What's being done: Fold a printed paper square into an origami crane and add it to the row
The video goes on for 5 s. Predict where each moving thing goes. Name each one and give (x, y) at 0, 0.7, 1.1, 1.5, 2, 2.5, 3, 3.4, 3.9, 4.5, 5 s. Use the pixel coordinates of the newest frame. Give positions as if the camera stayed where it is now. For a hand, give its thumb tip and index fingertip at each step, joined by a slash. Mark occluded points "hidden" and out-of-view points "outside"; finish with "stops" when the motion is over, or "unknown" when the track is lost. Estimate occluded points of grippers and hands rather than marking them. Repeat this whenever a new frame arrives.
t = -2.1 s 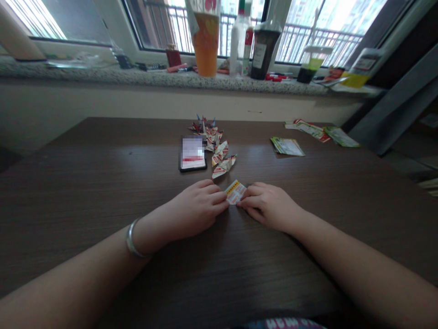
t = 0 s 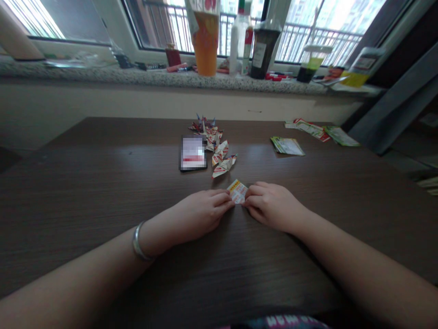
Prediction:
printed paper square: (237, 193) (237, 192) (238, 193) (240, 194) (241, 195) (237, 195) (240, 206) (240, 202) (237, 203) stops
left hand: (224, 214)/(237, 206) (228, 215)/(241, 204) (226, 216)/(239, 206) (226, 215)/(239, 206) (226, 216)/(239, 206) (226, 220)/(240, 214) (228, 219)/(243, 219) (228, 217)/(241, 213) (226, 215)/(241, 201) (226, 219)/(235, 188) (224, 213)/(231, 176)
right hand: (248, 206)/(247, 207) (247, 206)/(243, 205) (255, 205)/(252, 206) (266, 206)/(262, 210) (270, 205)/(267, 211) (258, 198)/(257, 195) (247, 203)/(246, 182) (247, 203)/(245, 182) (247, 217)/(241, 198) (247, 214)/(241, 202) (248, 210)/(240, 202)

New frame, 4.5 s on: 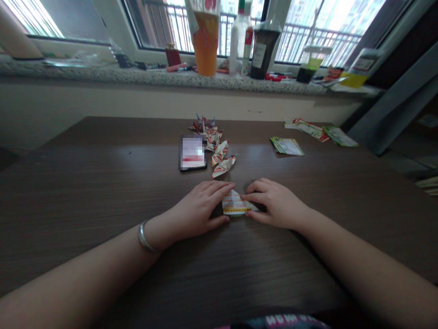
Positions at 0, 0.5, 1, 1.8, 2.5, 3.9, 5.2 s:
printed paper square: (235, 204) (235, 201) (238, 194) (240, 196) stops
left hand: (226, 218)/(235, 188) (225, 212)/(231, 176) (225, 212)/(227, 174) (225, 213)/(237, 197) (227, 206)/(232, 199) (228, 212)/(240, 201) (232, 211)/(241, 205)
right hand: (248, 213)/(241, 201) (249, 210)/(241, 201) (256, 194)/(249, 178) (257, 199)/(241, 196) (250, 215)/(243, 208) (252, 196)/(250, 197) (247, 199)/(237, 190)

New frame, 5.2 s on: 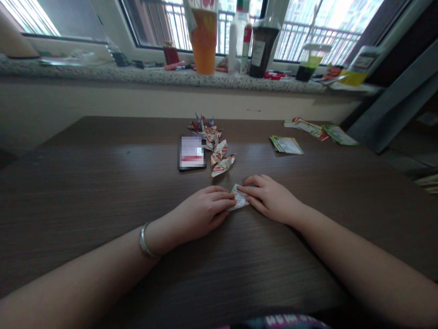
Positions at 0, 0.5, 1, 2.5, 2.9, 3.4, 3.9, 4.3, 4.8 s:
left hand: (231, 211)/(240, 205) (230, 211)/(239, 205) (224, 206)/(237, 201) (225, 206)/(238, 201) (225, 206)/(239, 200) (230, 211)/(238, 201) (230, 213)/(238, 200) (230, 217)/(242, 203) (226, 219)/(240, 206)

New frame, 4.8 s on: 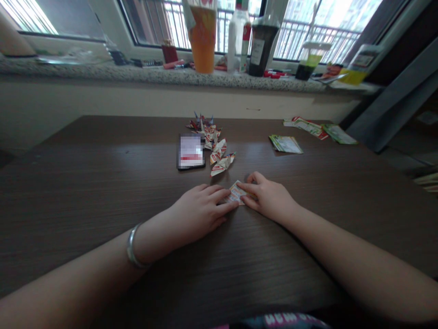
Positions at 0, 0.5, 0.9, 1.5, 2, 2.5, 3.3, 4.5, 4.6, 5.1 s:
left hand: (225, 218)/(239, 205) (217, 215)/(220, 214) (219, 211)/(222, 212) (226, 221)/(236, 210) (227, 221)/(238, 208) (226, 220)/(236, 209) (227, 221)/(237, 209) (227, 221)/(239, 208) (227, 221)/(240, 208) (231, 220)/(241, 205)
right hand: (242, 198)/(237, 186) (245, 197)/(239, 186) (244, 197)/(238, 186) (241, 197)/(236, 189) (245, 204)/(238, 207) (256, 203)/(253, 206) (268, 201)/(262, 206) (262, 190)/(261, 189) (253, 192)/(251, 187) (242, 200)/(237, 178)

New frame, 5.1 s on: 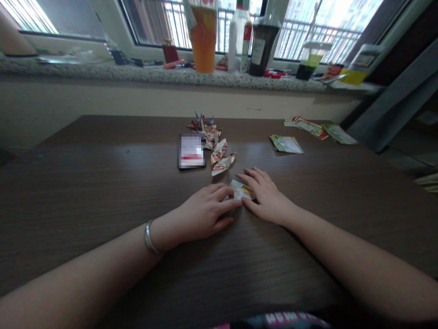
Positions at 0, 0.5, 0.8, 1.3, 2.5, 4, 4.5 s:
left hand: (232, 219)/(243, 204) (228, 208)/(230, 204) (232, 208)/(232, 204) (232, 199)/(232, 199) (216, 188)/(216, 191) (218, 191)/(216, 195) (208, 188)/(207, 191)
right hand: (244, 199)/(239, 178) (242, 204)/(237, 201) (243, 201)/(241, 200) (244, 200)/(241, 200) (262, 188)/(260, 186) (252, 198)/(250, 200) (258, 195)/(255, 197)

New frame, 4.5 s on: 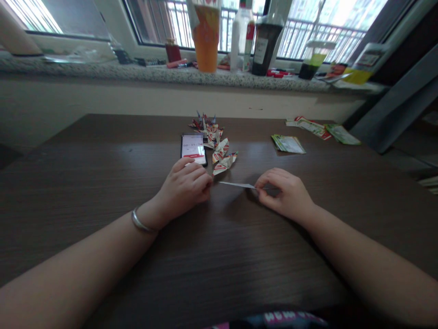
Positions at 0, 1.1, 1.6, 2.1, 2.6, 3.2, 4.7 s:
printed paper square: (239, 185) (241, 196) (237, 197) (235, 196) (240, 188) (242, 192) (237, 188)
left hand: (210, 183)/(209, 186) (224, 210)/(238, 197) (229, 208)/(232, 197) (223, 202)/(231, 175) (224, 201)/(228, 186) (223, 199)/(233, 190) (222, 192)/(222, 189)
right hand: (260, 191)/(258, 193) (246, 201)/(242, 188) (247, 215)/(246, 203) (250, 199)/(250, 200) (258, 192)/(254, 183) (259, 201)/(248, 193) (253, 194)/(248, 188)

